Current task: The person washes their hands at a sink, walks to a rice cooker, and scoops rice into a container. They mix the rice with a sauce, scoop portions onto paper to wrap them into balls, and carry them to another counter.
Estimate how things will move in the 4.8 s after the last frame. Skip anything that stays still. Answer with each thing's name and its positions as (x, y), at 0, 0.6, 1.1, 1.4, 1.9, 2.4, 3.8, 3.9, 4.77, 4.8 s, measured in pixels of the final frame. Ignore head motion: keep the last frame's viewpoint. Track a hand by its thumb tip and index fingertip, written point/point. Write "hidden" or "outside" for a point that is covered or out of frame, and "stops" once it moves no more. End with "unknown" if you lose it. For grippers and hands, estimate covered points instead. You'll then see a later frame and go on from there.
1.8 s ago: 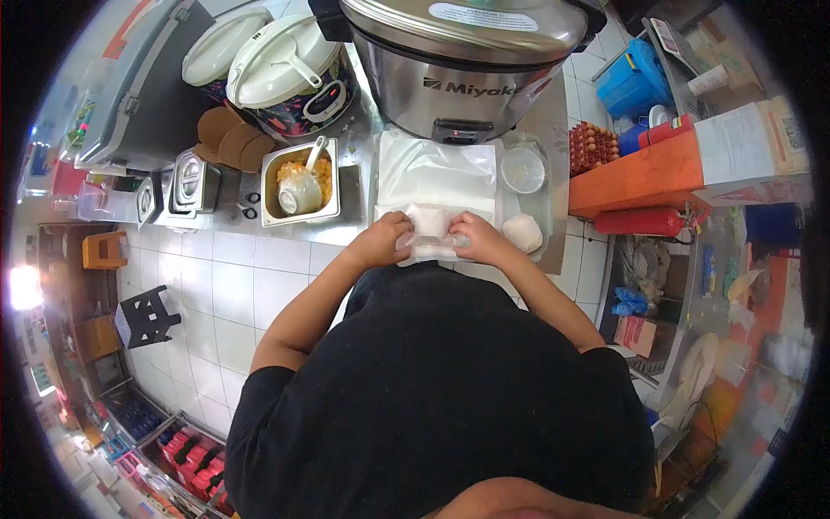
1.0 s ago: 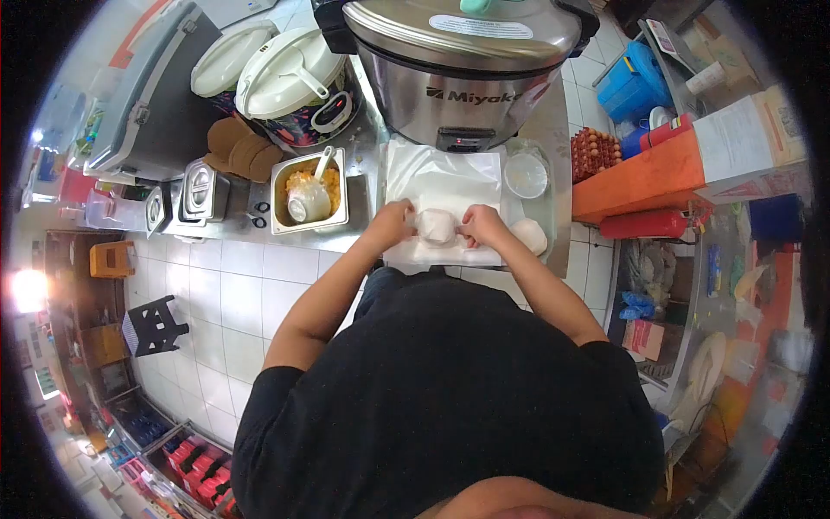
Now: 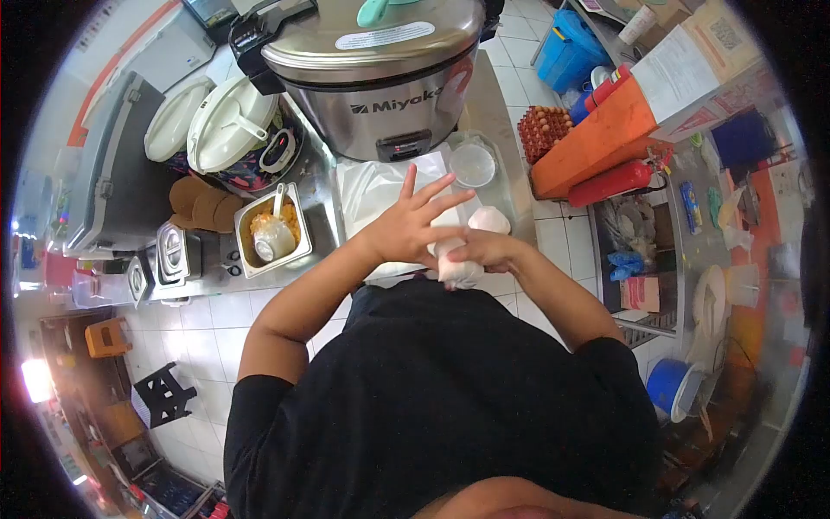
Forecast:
paper-wrapped rice ball: (458, 263) (486, 187) stops
small plastic-covered bowl: (272, 237) (272, 237) (272, 237) (271, 240) (239, 244) (240, 240) (220, 233) (216, 234) (232, 241) (233, 242)
white rice paddle: (278, 204) (278, 204) (278, 204) (279, 215) (280, 227) (279, 233) (263, 249) (263, 248) (236, 233) (236, 229)
left hand: (444, 255)/(463, 221) (303, 249)/(292, 233) (246, 241)/(227, 229) (266, 233)/(256, 223) (217, 240)/(220, 230) (251, 254)/(242, 235) (205, 245)/(220, 233) (202, 245)/(213, 234) (225, 241)/(225, 236) (225, 242)/(225, 236)
right hand: (447, 254)/(433, 249) (473, 201)/(493, 178) (314, 205)/(311, 186) (284, 206)/(279, 196) (292, 223)/(301, 221) (288, 235)/(302, 227) (274, 250)/(283, 249) (275, 248)/(281, 247) (270, 252)/(263, 237) (268, 246)/(264, 233)

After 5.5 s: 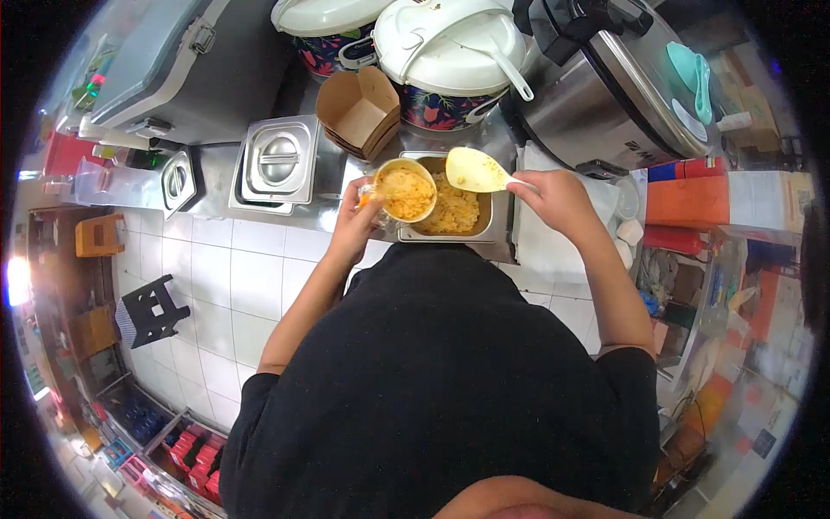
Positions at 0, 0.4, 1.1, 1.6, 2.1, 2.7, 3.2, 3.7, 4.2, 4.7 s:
small plastic-covered bowl: (402, 192) (411, 191) (392, 186) (427, 199) (435, 204) (397, 199) (558, 229) (554, 208) (442, 202) (442, 202)
white rice paddle: (482, 173) (458, 209) (463, 190) (448, 204) (450, 210) (470, 198) (484, 206) stops
left hand: (379, 198)/(375, 180) (379, 188)/(387, 177) (368, 191)/(365, 168) (416, 201)/(409, 181) (415, 216)/(411, 184) (376, 209)/(377, 189) (558, 230)/(555, 210) (559, 242)/(578, 228) (552, 267)/(564, 231) (551, 224)/(542, 222)
right hand: (509, 188)/(511, 180) (468, 221)/(480, 226) (496, 210)/(494, 207) (485, 245)/(478, 224) (485, 229)/(482, 244) (501, 210)/(502, 222) (583, 243)/(581, 236) (586, 254)/(584, 245) (577, 272)/(578, 265) (596, 235)/(594, 234)

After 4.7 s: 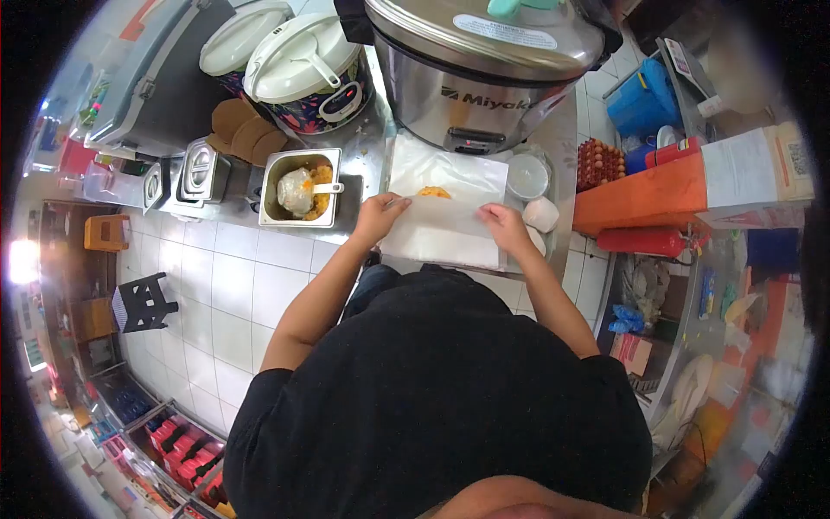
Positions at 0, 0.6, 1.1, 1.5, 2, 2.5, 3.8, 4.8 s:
paper-wrapped rice ball: (436, 204) (433, 222) (431, 228) (430, 232) (434, 222) (433, 227) (493, 211) (498, 209)
small plastic-covered bowl: (296, 191) (296, 191) (296, 191) (296, 191) (296, 191) (296, 191) (296, 191) (254, 175)
left hand: (408, 206)/(404, 206) (410, 216)/(404, 197) (419, 220)/(430, 196) (397, 239)/(403, 235) (413, 223)/(410, 207) (412, 226)/(414, 211) (425, 206)/(432, 180) (248, 187)/(241, 170)
right hand: (475, 217)/(478, 217) (461, 200)/(467, 183) (450, 235)/(450, 228) (457, 251)/(453, 246) (457, 222)/(458, 213) (456, 231)/(460, 232) (476, 223)/(490, 200) (321, 201)/(330, 194)

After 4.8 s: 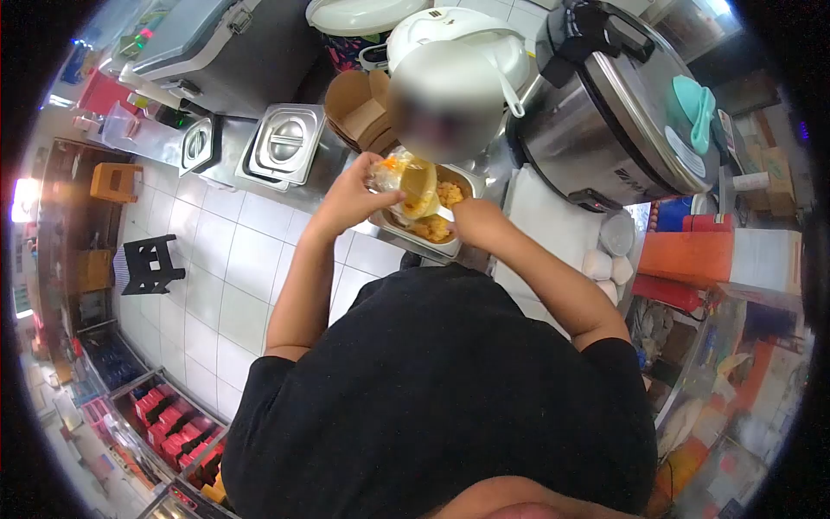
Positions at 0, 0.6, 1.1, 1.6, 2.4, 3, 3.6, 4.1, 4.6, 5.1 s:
small plastic-covered bowl: (407, 183) (402, 181) (391, 182) (409, 200) (389, 203) (389, 187) (382, 184) (398, 183) (396, 193) (397, 195)
white rice paddle: (444, 213) (460, 218) (430, 229) (448, 225) (433, 193) (422, 227) (452, 202) (423, 203) (422, 206) (419, 208)
left hand: (399, 196)/(383, 168) (368, 174)/(388, 166) (362, 189)/(374, 172) (409, 220)/(400, 182) (365, 204)/(369, 182) (358, 179)/(378, 176) (370, 185)/(367, 164) (406, 190)/(397, 174) (396, 207)/(386, 184) (399, 207)/(388, 182)
right hand: (456, 224)/(463, 218) (470, 223)/(478, 226) (448, 233)/(447, 231) (472, 243)/(470, 238) (455, 223)/(456, 217) (444, 235)/(454, 241) (481, 230)/(475, 230) (440, 251)/(443, 234) (447, 230)/(451, 248) (433, 231)/(434, 253)

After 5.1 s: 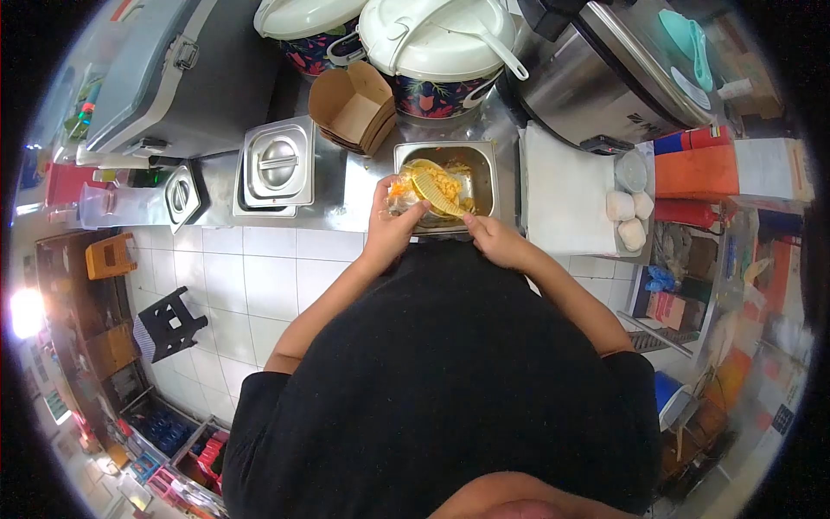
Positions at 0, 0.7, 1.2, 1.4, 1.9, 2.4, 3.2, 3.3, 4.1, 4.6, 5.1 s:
paper-wrapped rice ball: hidden hidden hidden hidden hidden (580, 192) (578, 196) (579, 195) (571, 190) (552, 205) (557, 205)
small plastic-covered bowl: (418, 188) (416, 194) (396, 191) (416, 185) (576, 181) (506, 167) (437, 192) stops
white rice paddle: (440, 195) (441, 203) (470, 185) (476, 202) stops
left hand: (426, 202)/(405, 178) (421, 204)/(403, 186) (398, 204)/(376, 182) (422, 206)/(397, 174) (590, 206)/(600, 188) (547, 214)/(557, 195) (561, 231)/(555, 220) (564, 214)/(556, 208) (545, 200)/(541, 202) (526, 198)/(518, 195) (576, 240)/(580, 217)
right hand: (465, 216)/(469, 237) (475, 224)/(487, 227) (503, 198)/(512, 201) (514, 197)/(514, 207) (594, 215)/(596, 204) (602, 233)/(600, 220) (597, 231)/(595, 225) (604, 224)/(601, 217) (609, 199)/(604, 196) (592, 206)/(591, 203) (573, 189)/(575, 172)

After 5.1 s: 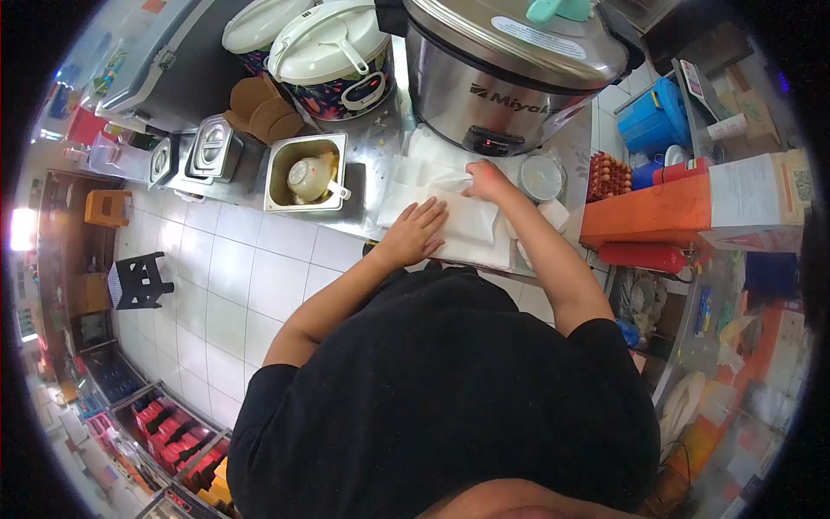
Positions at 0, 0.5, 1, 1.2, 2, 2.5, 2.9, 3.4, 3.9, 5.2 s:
paper-wrapped rice ball: (441, 208) (440, 218) (436, 216) (434, 219) (436, 213) (435, 217) (450, 218) (468, 242) (469, 211) hidden
left hand: (441, 239)/(447, 214) (421, 202)/(437, 182) (411, 204)/(418, 199) (401, 208)/(410, 203) (414, 202)/(409, 194) (412, 215)/(414, 193) (441, 224)/(447, 203) (463, 236)/(470, 179) (471, 206)/(481, 196) (429, 244)/(426, 225)
right hand: (463, 193)/(469, 177) (465, 234)/(461, 229) (467, 232)/(464, 227) (468, 232)/(466, 225) (461, 214)/(467, 204) (460, 219)/(465, 215) (456, 203)/(458, 208) (469, 240)/(450, 232) (483, 198)/(483, 194) (433, 253)/(442, 222)

